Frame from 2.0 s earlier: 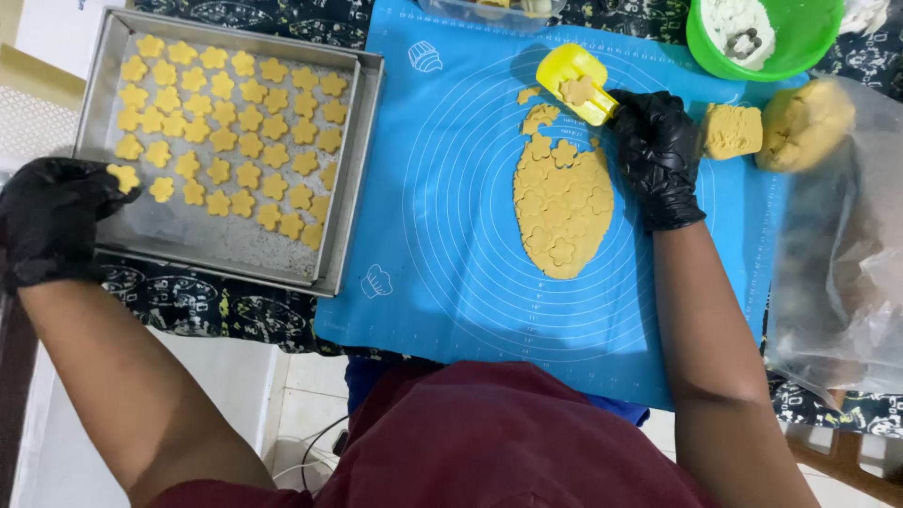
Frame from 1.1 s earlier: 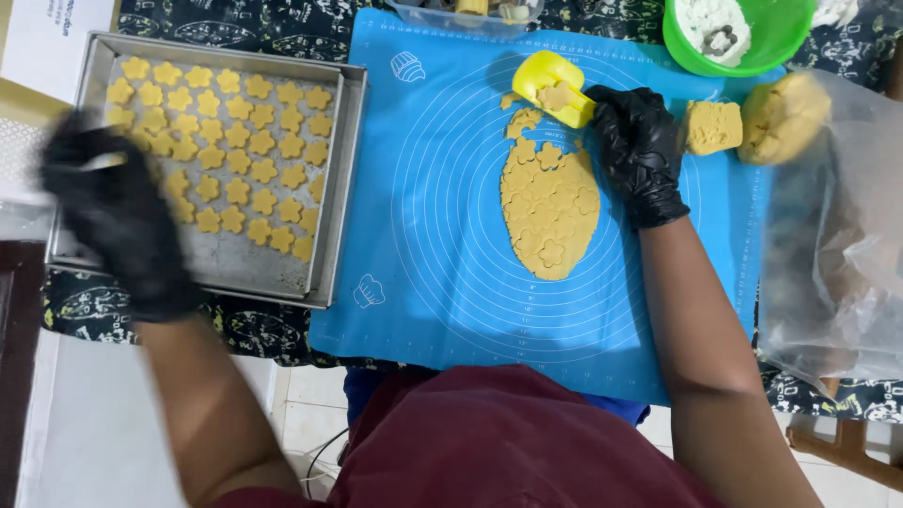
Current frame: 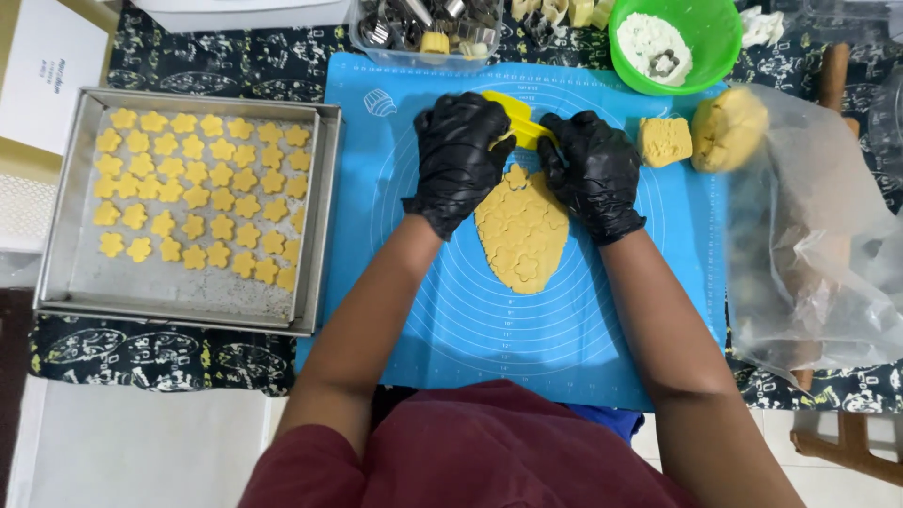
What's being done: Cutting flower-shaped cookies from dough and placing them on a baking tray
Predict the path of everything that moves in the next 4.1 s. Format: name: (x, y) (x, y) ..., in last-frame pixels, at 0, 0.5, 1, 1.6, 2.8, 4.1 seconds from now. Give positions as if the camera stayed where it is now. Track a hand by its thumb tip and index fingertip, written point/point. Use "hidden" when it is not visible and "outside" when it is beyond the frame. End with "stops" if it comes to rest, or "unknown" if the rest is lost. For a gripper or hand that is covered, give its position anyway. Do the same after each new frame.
yellow plastic spatula: (514, 119) (529, 112) (528, 103) (523, 107) (519, 110) (553, 127)
flower-shaped dough cookie: hidden (480, 105) (439, 209) (65, 248) (83, 264) (75, 267)
left hand: (518, 142)/(503, 128) (460, 118)/(463, 115) (440, 209)/(434, 191) (64, 250)/(61, 246) (91, 257)/(74, 245) (506, 167)/(482, 120)
right hand: (545, 152)/(548, 115) (569, 128)/(578, 108) (565, 126)/(570, 114) (564, 129)/(567, 121) (563, 131)/(561, 116) (604, 167)/(607, 134)

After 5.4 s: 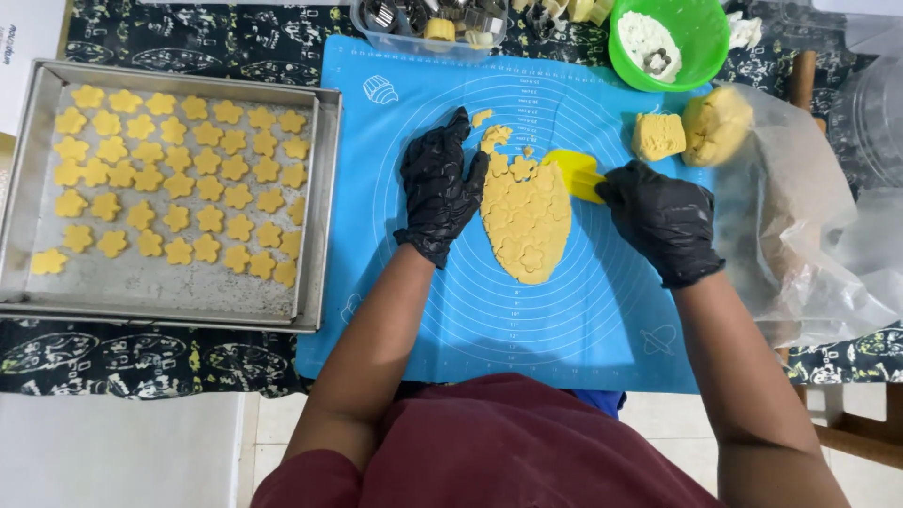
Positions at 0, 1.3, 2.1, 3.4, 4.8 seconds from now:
yellow plastic spatula: (574, 172) (522, 158) (535, 155) (527, 168) (593, 131)
flower-shaped dough cookie: hidden (495, 141) (503, 147) (274, 304) (265, 302)
left hand: (494, 144)/(457, 114) (510, 151)/(483, 119) (496, 141)/(476, 114) (266, 309)/(258, 288) (470, 241)/(471, 189)
right hand: (617, 201)/(618, 187) (555, 206)/(568, 170) (564, 205)/(575, 169) (551, 198)/(562, 186) (622, 167)/(630, 150)

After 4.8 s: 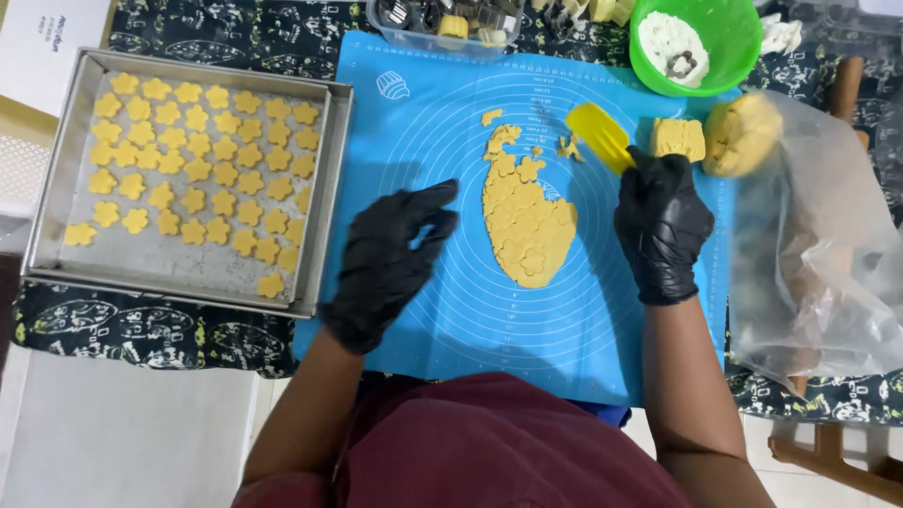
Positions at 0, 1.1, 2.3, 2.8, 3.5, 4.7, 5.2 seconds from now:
yellow plastic spatula: (600, 134) (583, 142) (565, 158) (567, 147) (543, 160) (550, 165) (553, 165)
square metal baking tray: (193, 182) (193, 182) (193, 182) (193, 182) (193, 182) (193, 182) (208, 171)
flower-shaped dough cookie: (529, 169) (529, 169) (534, 159) (513, 151) (237, 259) (318, 209) (318, 209)
left hand: (460, 237)/(463, 185) (526, 144)/(456, 97) (532, 167)/(488, 107) (524, 157)/(486, 111) (242, 264)/(234, 245) (231, 269)/(207, 248) (296, 300)/(300, 265)
right hand: (628, 172)/(638, 156) (603, 165)/(631, 161) (599, 191)/(603, 158) (605, 170)/(609, 148) (583, 181)/(582, 157) (592, 187)/(591, 158) (589, 186)/(593, 165)

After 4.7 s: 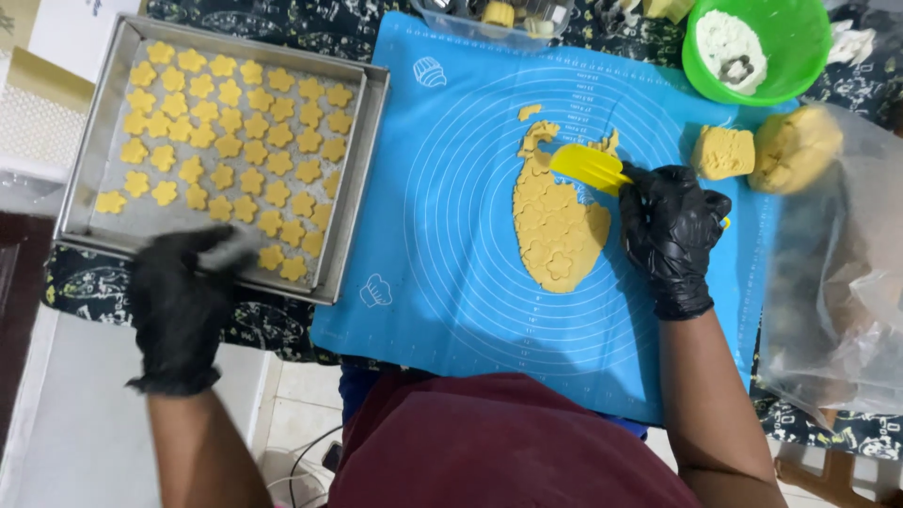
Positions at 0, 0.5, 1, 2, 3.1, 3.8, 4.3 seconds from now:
yellow plastic spatula: (587, 167) (589, 166) (618, 144) (585, 151) (582, 143) (601, 132) (591, 136)
square metal baking tray: (226, 157) (237, 149) (266, 121) (259, 125) stops
flower-shaped dough cookie: hidden hidden (534, 159) (534, 159) (537, 139) (506, 130) (327, 189)
left hand: (255, 251)/(232, 227) (317, 286)/(323, 251) (405, 210)/(396, 171) (498, 138)/(502, 94) (553, 146)/(516, 93) (499, 143)/(497, 103) (324, 186)/(323, 175)
right hand: (629, 192)/(631, 162) (626, 191)/(632, 169) (648, 174)/(661, 158) (607, 183)/(624, 162) (632, 178)/(622, 152) (629, 163)/(641, 144) (620, 162)/(630, 151)

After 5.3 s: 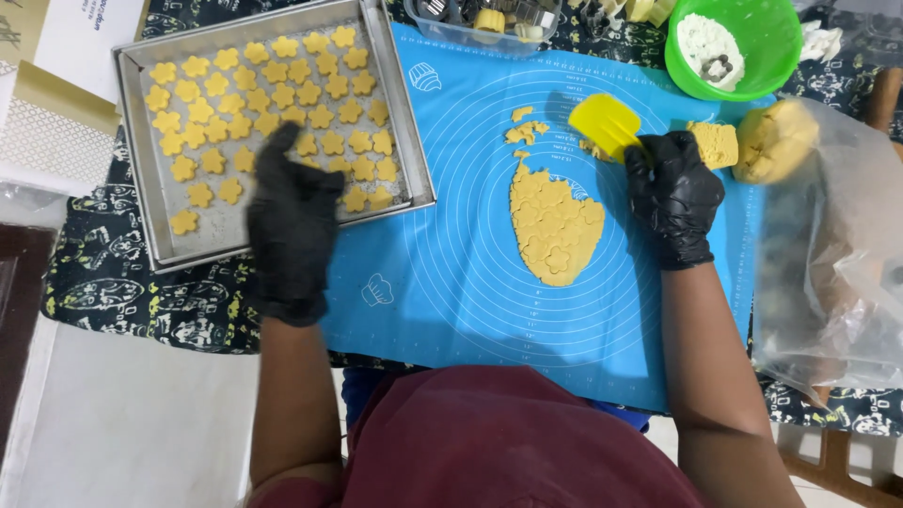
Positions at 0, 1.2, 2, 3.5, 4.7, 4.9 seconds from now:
yellow plastic spatula: (607, 124) (560, 154) (573, 167) (562, 159) stops
left hand: (351, 180)/(296, 126) (520, 195)/(494, 134) (515, 193)/(490, 129) (515, 171)/(477, 119) (280, 133)/(301, 109) (307, 179)/(269, 144)
right hand: (633, 148)/(641, 144) (603, 183)/(602, 163) (614, 189)/(611, 166) (594, 162)/(601, 149) (600, 162)/(611, 157) (598, 159)/(610, 150)

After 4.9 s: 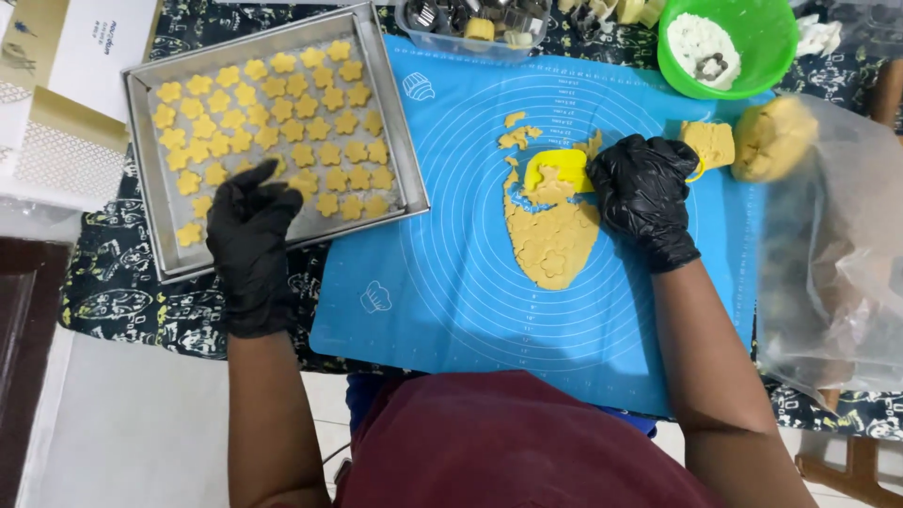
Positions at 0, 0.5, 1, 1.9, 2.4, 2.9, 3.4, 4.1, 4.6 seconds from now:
yellow plastic spatula: (557, 171) (558, 174) (558, 175) (559, 160) (573, 140) (588, 121) (596, 120) (587, 126) (585, 127)
flower-shaped dough cookie: (553, 189) (554, 193) (554, 193) (548, 177) (551, 158) (556, 163) (544, 161) (286, 203) (289, 212)
left hand: (306, 196)/(268, 163) (301, 213)/(282, 191) (296, 223)/(284, 192) (408, 164)/(428, 135) (521, 184)/(525, 153) (511, 168)/(528, 142) (542, 167)/(529, 134) (294, 208)/(280, 189) (298, 217)/(284, 199)
right hand: (594, 167)/(607, 158) (595, 175)/(606, 163) (594, 175)/(606, 161) (599, 167)/(612, 153) (609, 156)/(612, 151) (620, 148)/(628, 140) (622, 143)/(629, 147) stops

